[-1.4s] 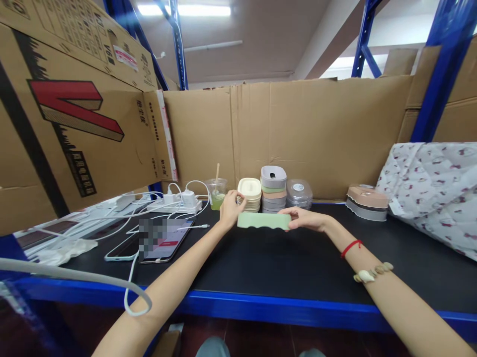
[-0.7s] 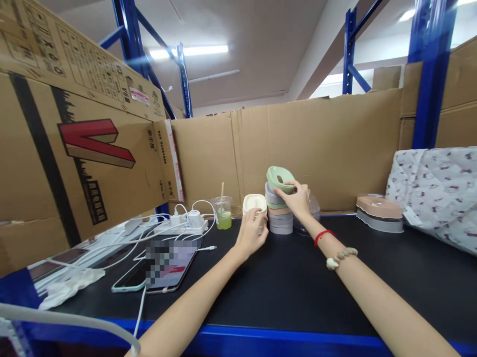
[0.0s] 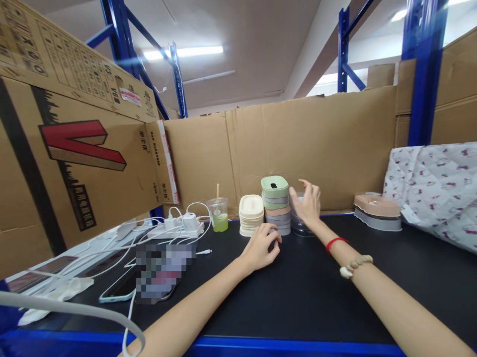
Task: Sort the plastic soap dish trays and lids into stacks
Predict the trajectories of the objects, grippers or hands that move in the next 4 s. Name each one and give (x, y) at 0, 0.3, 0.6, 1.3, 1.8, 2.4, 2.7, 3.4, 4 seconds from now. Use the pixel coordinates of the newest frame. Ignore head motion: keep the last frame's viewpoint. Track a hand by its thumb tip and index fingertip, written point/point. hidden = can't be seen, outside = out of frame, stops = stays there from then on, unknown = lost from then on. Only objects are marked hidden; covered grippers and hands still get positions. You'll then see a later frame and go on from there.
pink soap dish tray: (377, 207) (377, 207) (377, 207) (383, 212) (366, 196) (284, 229) (282, 234) (283, 241) (293, 246)
clear plastic soap dish lid: (378, 199) (378, 199) (378, 199) (383, 204) (373, 190) (284, 219) (285, 225) (301, 210) (307, 201)
left hand: (275, 243)/(279, 245) (276, 244)/(280, 247) (279, 244)/(281, 249) (280, 246)/(282, 251) (283, 248)/(288, 240) (285, 243)/(264, 210) (270, 228)/(264, 223) (269, 226)/(267, 225) (279, 234)/(275, 227)
right hand: (291, 189)/(298, 183) (335, 198)/(345, 194) (369, 204)/(379, 209) (388, 206)/(379, 212) (384, 199)/(372, 208) (294, 214)/(290, 230) (291, 225)/(291, 249) (314, 200)/(294, 218) (300, 211)/(318, 195)

